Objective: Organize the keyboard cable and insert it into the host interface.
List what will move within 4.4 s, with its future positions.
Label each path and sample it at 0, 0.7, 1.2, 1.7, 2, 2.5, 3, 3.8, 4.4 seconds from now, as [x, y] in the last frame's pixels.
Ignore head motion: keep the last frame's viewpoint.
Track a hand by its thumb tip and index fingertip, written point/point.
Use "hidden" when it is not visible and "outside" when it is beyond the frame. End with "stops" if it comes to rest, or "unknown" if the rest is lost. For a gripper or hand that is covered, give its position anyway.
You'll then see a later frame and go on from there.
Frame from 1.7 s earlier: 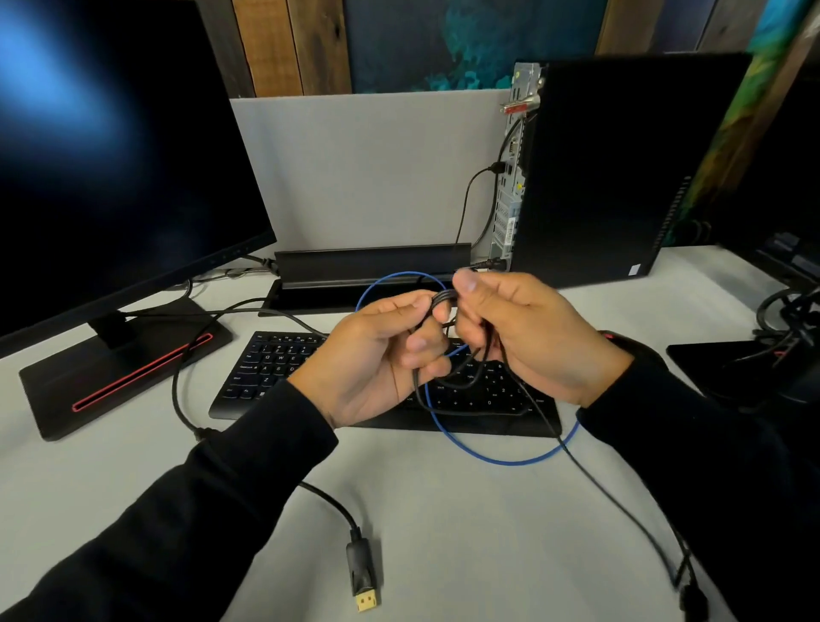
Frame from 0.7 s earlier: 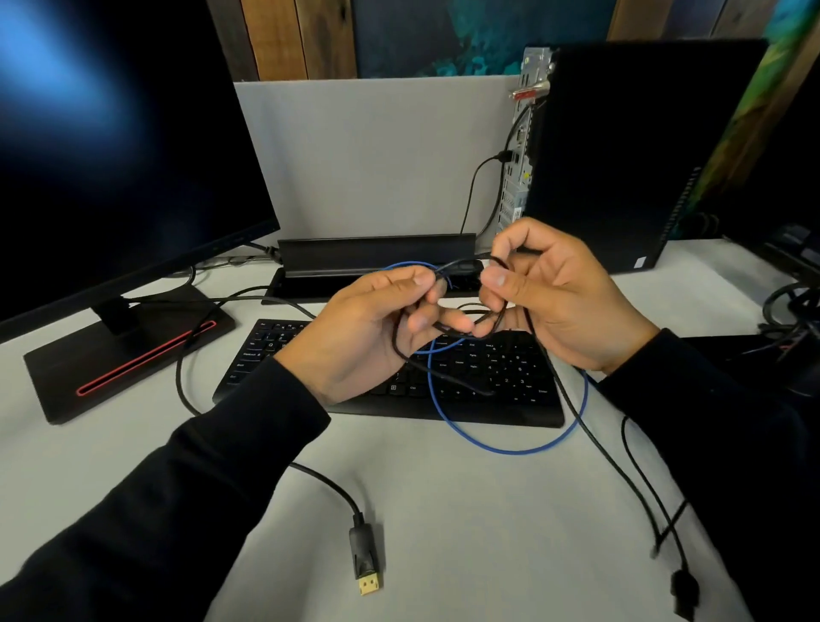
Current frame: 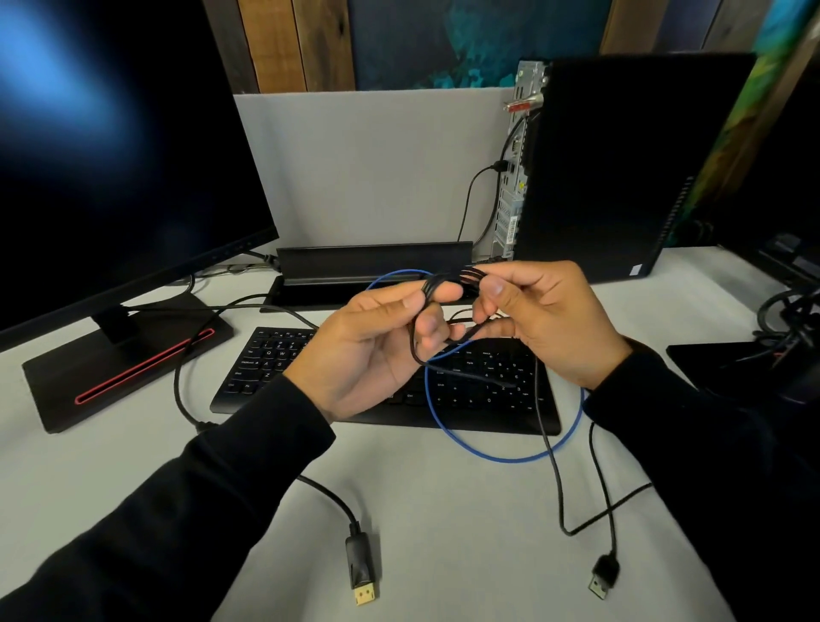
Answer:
black USB keyboard cable: [451, 310] [405, 301] [448, 328] [460, 321] [453, 319] [414, 295] [414, 312] [457, 341] [459, 326]
left hand: [433, 303]/[466, 297] [393, 273]/[415, 240] [437, 313]/[461, 329] [436, 296]/[444, 313] [426, 278]/[432, 317] [369, 249]/[399, 256] [411, 288]/[437, 269] [445, 296]/[449, 337] [434, 275]/[459, 302]
right hand: [485, 284]/[462, 275] [487, 313]/[460, 298] [442, 332]/[458, 314] [478, 284]/[487, 325] [477, 266]/[470, 299] [472, 301]/[463, 256] [434, 373]/[422, 369] [453, 312]/[464, 335] [473, 284]/[459, 283]

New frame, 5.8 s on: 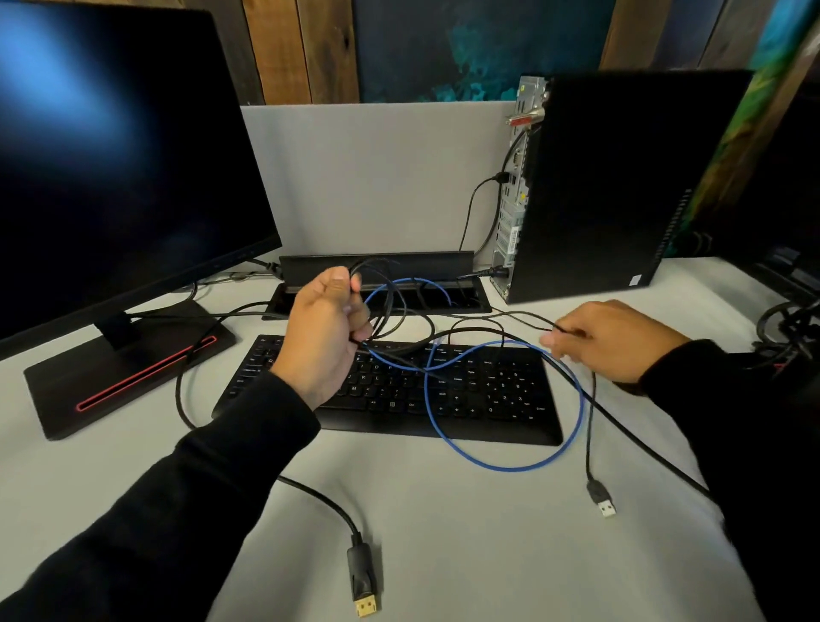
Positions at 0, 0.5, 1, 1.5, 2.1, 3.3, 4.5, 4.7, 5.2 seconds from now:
black USB keyboard cable: [384, 308] [412, 327] [427, 334] [475, 347] [432, 307] [406, 296] [441, 309] [362, 263] [301, 248]
left hand: [345, 275]/[358, 290] [378, 306]/[392, 325] [394, 313]/[407, 320] [436, 307]/[446, 323] [396, 275]/[404, 287] [373, 276]/[408, 269] [409, 279]/[445, 273] [324, 248]/[353, 232] [260, 243]/[282, 223]
right hand: [540, 333]/[563, 360] [532, 264]/[529, 262] [453, 325]/[447, 311] [474, 305]/[455, 262] [494, 304]/[481, 276] [485, 277]/[449, 281] [465, 302]/[443, 286] [450, 333]/[436, 297] [501, 312]/[485, 318]

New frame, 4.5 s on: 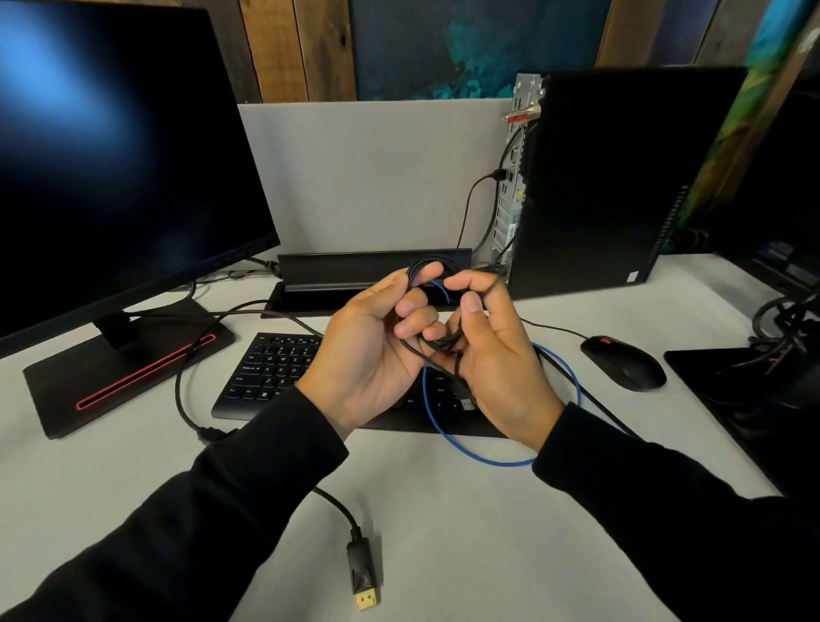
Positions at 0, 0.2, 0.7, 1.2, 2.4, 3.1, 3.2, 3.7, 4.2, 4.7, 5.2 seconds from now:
black USB keyboard cable: [439, 305] [361, 261] [299, 245] [297, 238] [318, 265] [327, 240] [345, 247] [339, 274] [373, 281] [424, 298] [447, 330]
left hand: [407, 276]/[443, 270] [323, 246]/[351, 229] [259, 241]/[280, 221] [257, 234]/[280, 215] [284, 259]/[307, 246] [304, 238]/[327, 216] [331, 250]/[352, 225] [318, 270]/[338, 251] [361, 280]/[383, 257] [407, 292]/[433, 264] [425, 314]/[459, 298]
right hand: [462, 298]/[440, 282] [448, 330]/[434, 293] [499, 309]/[483, 314] [495, 334]/[491, 338] [511, 332]/[543, 361] [520, 405]/[557, 403] [483, 386]/[530, 385] [523, 292]/[507, 303] [461, 322]/[443, 303] [451, 332]/[434, 332] [455, 279]/[466, 286]

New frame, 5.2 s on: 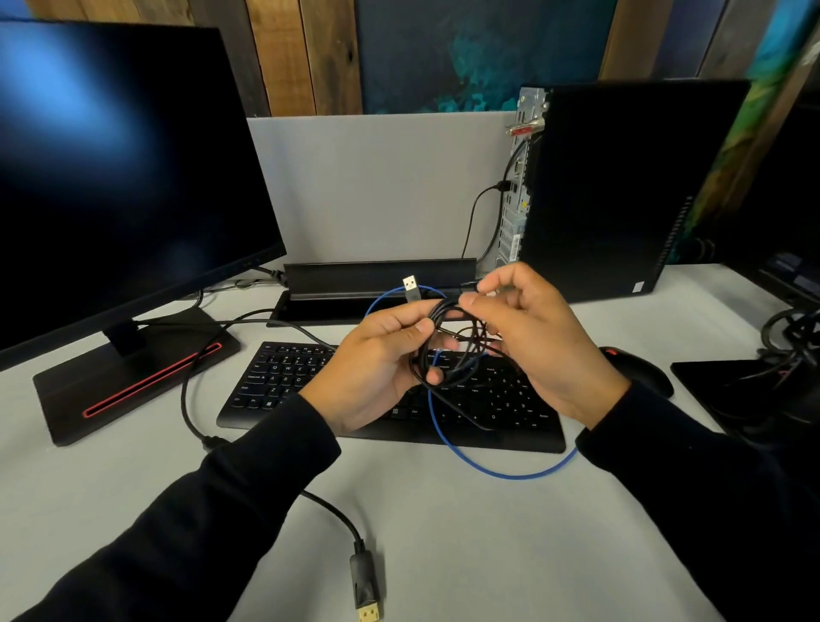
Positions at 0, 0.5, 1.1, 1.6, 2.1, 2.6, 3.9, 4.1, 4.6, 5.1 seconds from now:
black USB keyboard cable: [451, 341] [482, 385] [478, 373] [464, 410] [458, 411] [451, 371] [448, 371] [454, 361] [464, 401] [464, 378]
left hand: [430, 324]/[464, 309] [461, 355]/[491, 364] [459, 347]/[490, 350] [462, 377]/[494, 386] [455, 369]/[482, 365] [426, 315]/[440, 371] [441, 325]/[457, 358] [436, 316]/[444, 342] [463, 337]/[456, 372] [444, 322]/[457, 358]
right hand: [459, 291]/[470, 297] [490, 278]/[487, 284] [583, 235]/[572, 249] [620, 231]/[599, 247] [642, 238]/[623, 251] [440, 383]/[445, 375] [455, 319]/[454, 365] [458, 307]/[432, 317] [498, 304]/[500, 308] [468, 323]/[467, 355]

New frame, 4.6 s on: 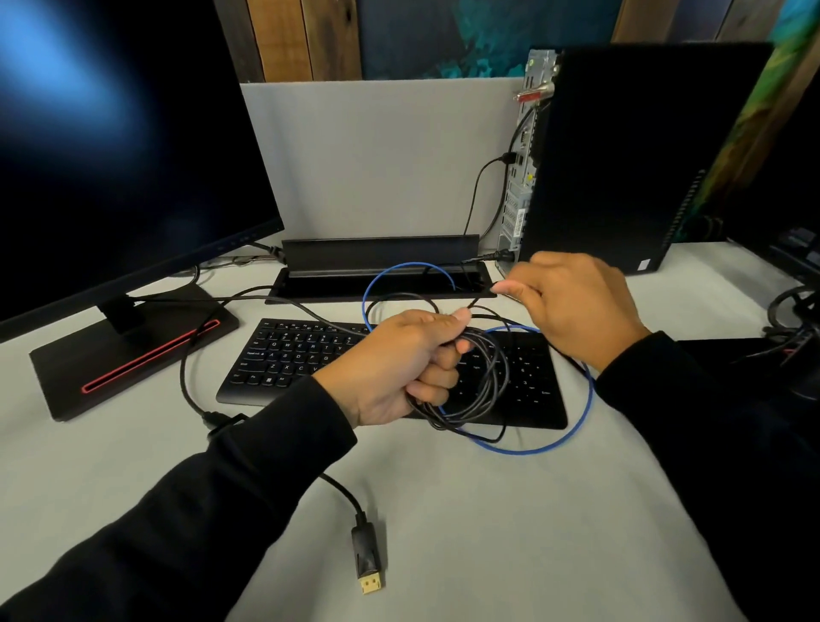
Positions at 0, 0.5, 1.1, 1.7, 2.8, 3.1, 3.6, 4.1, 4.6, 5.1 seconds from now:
black USB keyboard cable: [466, 377] [467, 354] [470, 341] [480, 338] [451, 314] [472, 201] [456, 232] [454, 215] [446, 215] [453, 192]
left hand: [466, 311]/[459, 347] [447, 296]/[460, 333] [450, 296]/[464, 342] [449, 281]/[457, 326] [434, 255]/[424, 293] [460, 178]/[465, 201] [445, 221]/[449, 240] [445, 197]/[449, 218] [443, 179]/[440, 187] [466, 164]/[460, 173]
right hand: [503, 278]/[503, 283] [471, 297]/[469, 330] [477, 308]/[463, 318] [469, 293]/[456, 283] [508, 284]/[502, 297] [549, 202]/[541, 199] [518, 188]/[507, 190] [473, 154]/[462, 157] [481, 139]/[465, 143] [471, 160]/[452, 140]

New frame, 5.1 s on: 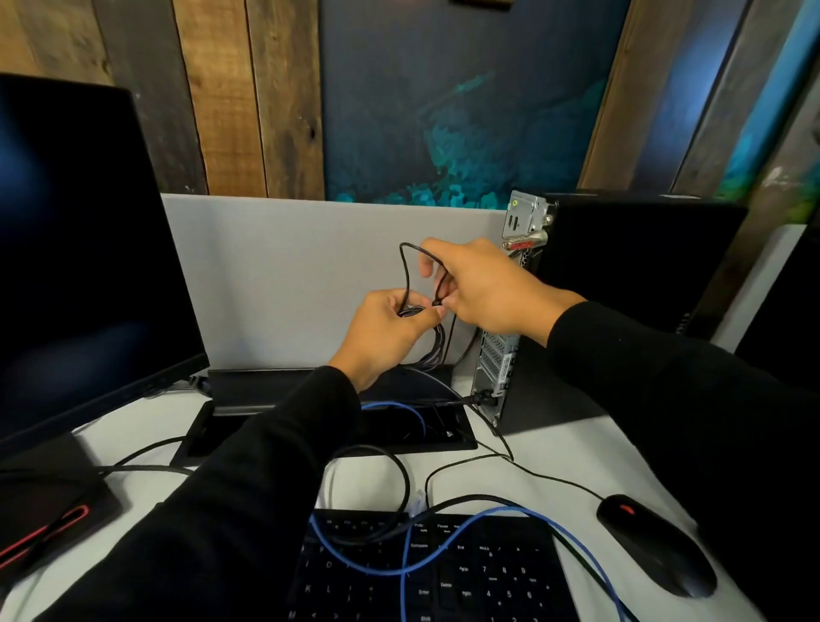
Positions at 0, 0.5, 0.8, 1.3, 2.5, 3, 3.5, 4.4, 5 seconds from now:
black USB keyboard cable: [429, 336] [438, 317] [456, 319] [474, 322] [480, 331] [475, 338] [478, 338] [482, 334] [485, 335]
left hand: [444, 305]/[437, 313] [435, 281]/[445, 291] [464, 285]/[459, 286] [486, 288]/[487, 294] [482, 298]/[483, 301] [481, 295]/[482, 309] [481, 290]/[468, 316] [472, 308]/[487, 303] [473, 301]/[487, 296]
right hand: [450, 300]/[429, 280] [529, 187]/[531, 161] [537, 211]/[544, 186] [539, 206]/[547, 187] [541, 210]/[549, 187] [543, 213]/[551, 187] [550, 216]/[558, 190] [542, 213]/[548, 188] [540, 215]/[546, 191]

